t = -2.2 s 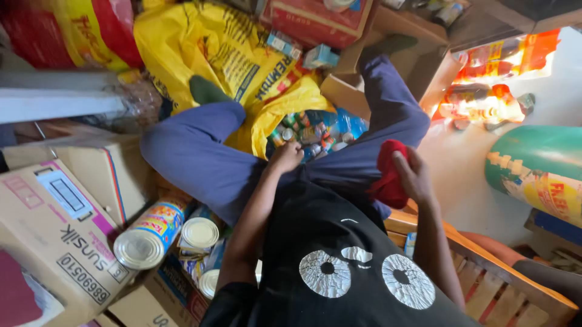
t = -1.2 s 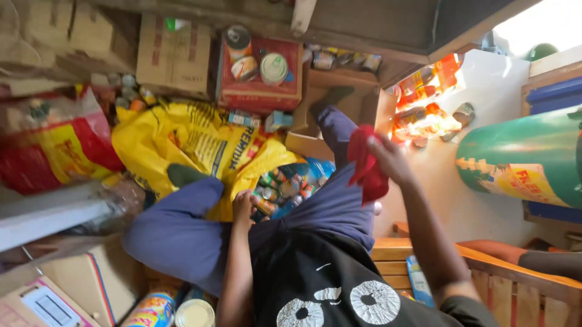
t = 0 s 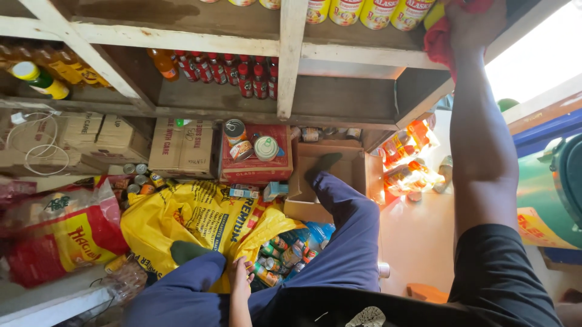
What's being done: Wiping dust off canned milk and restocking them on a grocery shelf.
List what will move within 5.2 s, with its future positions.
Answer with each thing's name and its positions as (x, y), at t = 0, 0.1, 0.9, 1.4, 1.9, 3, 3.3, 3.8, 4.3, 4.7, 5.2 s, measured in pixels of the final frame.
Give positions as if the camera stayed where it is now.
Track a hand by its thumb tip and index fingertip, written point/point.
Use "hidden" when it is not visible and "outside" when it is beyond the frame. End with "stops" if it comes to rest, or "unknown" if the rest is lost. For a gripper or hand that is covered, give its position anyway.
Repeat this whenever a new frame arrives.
red cloth: (442, 41) (448, 46) (346, 236) (311, 269) (307, 267) (322, 237) (309, 266) (310, 273) (326, 246) (376, 171) (301, 228)
red and yellow Alaska milk can: (436, 15) (461, 8) (307, 224) (291, 226) (275, 231) (262, 236) (285, 265) (266, 263) (263, 257) (246, 254) (269, 248)
left hand: (245, 257)/(246, 257) (248, 254)/(250, 253) (308, 228)/(288, 184) (291, 237)/(268, 193) (260, 232)/(245, 191) (245, 239)/(243, 203) (311, 289)/(287, 225) (292, 285)/(262, 227) (285, 280)/(257, 228) (238, 259)/(231, 211) (273, 246)/(263, 207)
right hand: (450, 10)/outside (462, 15)/outside (343, 243)/(356, 222) (308, 254)/(329, 243) (300, 269)/(309, 256) (322, 240)/(330, 202) (310, 277)/(294, 249) (307, 280)/(291, 262) (310, 236)/(301, 220) (436, 168)/(401, 142) (300, 247)/(298, 206)

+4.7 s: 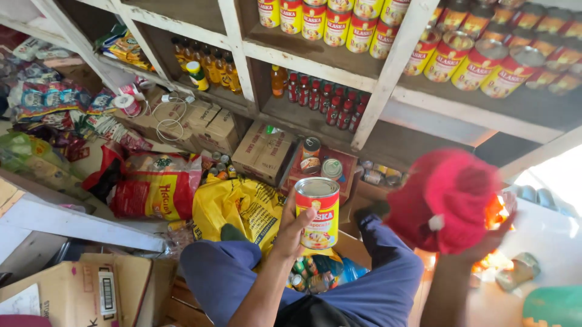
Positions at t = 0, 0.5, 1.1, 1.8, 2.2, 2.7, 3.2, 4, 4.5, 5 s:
red cloth: (444, 200) (367, 210) (371, 210) (354, 221) (341, 249) (348, 228) (361, 214) (357, 203) (355, 213) (372, 236)
red and yellow Alaska milk can: (316, 213) (338, 211) (343, 197) (333, 199) (319, 186) (327, 180) (330, 185) (322, 188) (321, 194) (349, 213)
left hand: (313, 210)/(314, 181) (344, 207)/(342, 182) (346, 200)/(342, 175) (340, 205)/(337, 179) (321, 186)/(316, 162) (314, 172)/(317, 162) (309, 169)/(328, 164) (304, 174)/(322, 167) (306, 182)/(316, 178) (367, 229)/(340, 191)
right hand: (508, 214)/(476, 179) (361, 224)/(369, 193) (362, 231)/(369, 198) (359, 229)/(354, 200) (345, 236)/(350, 206) (352, 213)/(363, 203) (362, 204)/(377, 197) (351, 196)/(364, 187) (353, 198)/(364, 192) (385, 214)/(374, 188)

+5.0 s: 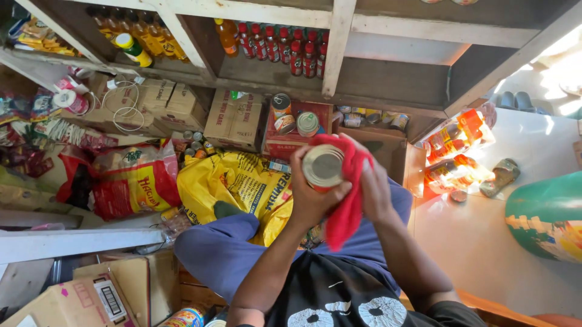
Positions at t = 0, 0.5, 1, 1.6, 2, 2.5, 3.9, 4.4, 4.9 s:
red cloth: (349, 189) (355, 189) (343, 198) (320, 185) (313, 181) (343, 174) hidden hidden hidden
red and yellow Alaska milk can: (324, 170) (333, 189) (331, 198) (302, 185) (287, 159) (317, 159) hidden hidden hidden
left hand: (344, 182)/(310, 149) (351, 211)/(334, 157) (339, 209)/(329, 171) (312, 189)/(308, 159) (255, 138)/(280, 131) (329, 174)/(313, 145) unknown
right hand: (357, 164)/(344, 138) (340, 179)/(342, 161) (334, 194)/(329, 177) (327, 184)/(315, 161) (318, 196)/(322, 171) (350, 173)/(354, 147) unknown

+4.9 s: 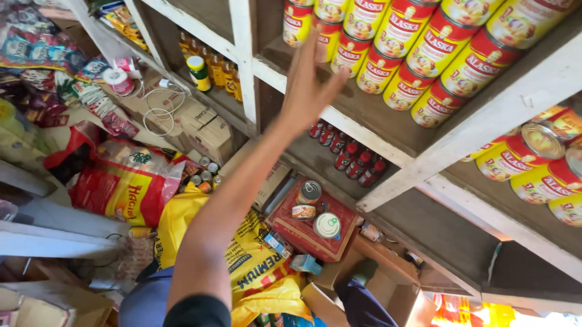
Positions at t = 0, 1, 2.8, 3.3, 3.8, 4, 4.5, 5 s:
red and yellow Alaska milk can: (571, 205) outside (270, 316) (286, 311) (299, 308) outside outside (304, 318)
left hand: (346, 69)/(325, 33) (278, 280)/(270, 255) outside/(271, 309) unknown
right hand: (472, 315)/(492, 309) outside outside outside outside outside outside outside

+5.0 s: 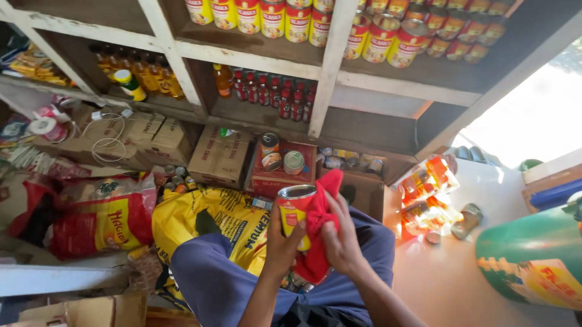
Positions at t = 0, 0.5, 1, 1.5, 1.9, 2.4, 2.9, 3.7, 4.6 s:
red cloth: (319, 225) (310, 228) (314, 225) (303, 227) (292, 262) (270, 259) (286, 241) (292, 218) (298, 198)
red and yellow Alaska milk can: (297, 216) (287, 224) (291, 213) (283, 221) (275, 222) (246, 222) (261, 215) (268, 202) (273, 198)
left hand: (302, 220)/(281, 193) (293, 222)/(284, 200) (291, 212)/(285, 190) (262, 204)/(277, 199) (272, 212)/(261, 195) (239, 213)/(219, 193) (240, 208)/(240, 195) (281, 201)/(259, 179) (298, 205)/(263, 171)
right hand: (324, 221)/(326, 193) (310, 202)/(298, 192) (314, 211)/(311, 188) (307, 226)/(307, 197) (291, 233)/(286, 214) (270, 246)/(269, 215) (278, 233)/(282, 205) (297, 224)/(298, 190) (292, 203)/(294, 177)

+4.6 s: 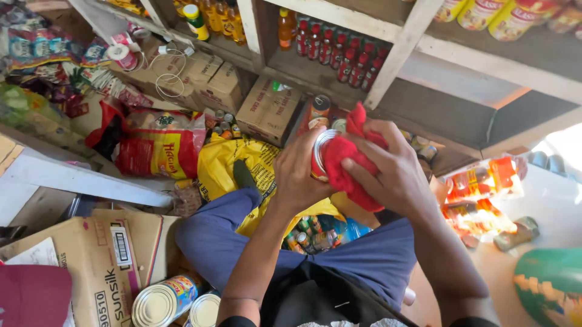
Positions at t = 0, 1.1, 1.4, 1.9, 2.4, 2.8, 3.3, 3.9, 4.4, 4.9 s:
red cloth: (352, 162) (359, 159) (350, 158) (349, 176) (343, 181) (344, 179) (340, 209) (335, 189) (333, 198) (358, 197)
red and yellow Alaska milk can: (326, 156) (314, 158) (320, 155) (327, 163) (322, 171) (323, 161) (310, 147) (320, 144) (312, 144) (347, 164)
left hand: (349, 169)/(322, 125) (323, 162)/(306, 124) (328, 149)/(323, 120) (328, 152)/(330, 130) (322, 157)/(323, 138) (326, 149)/(322, 128) (301, 130)/(300, 118) (309, 129)/(312, 121) (301, 129)/(305, 125) (366, 189)/(347, 139)
right hand: (345, 165)/(352, 138) (373, 149)/(382, 135) (349, 141)/(352, 137) (348, 160)/(357, 155) (347, 163)/(352, 155) (340, 160)/(350, 150) (342, 194)/(348, 189) (336, 173)/(343, 168) (337, 181)/(345, 180) (385, 156)/(371, 143)

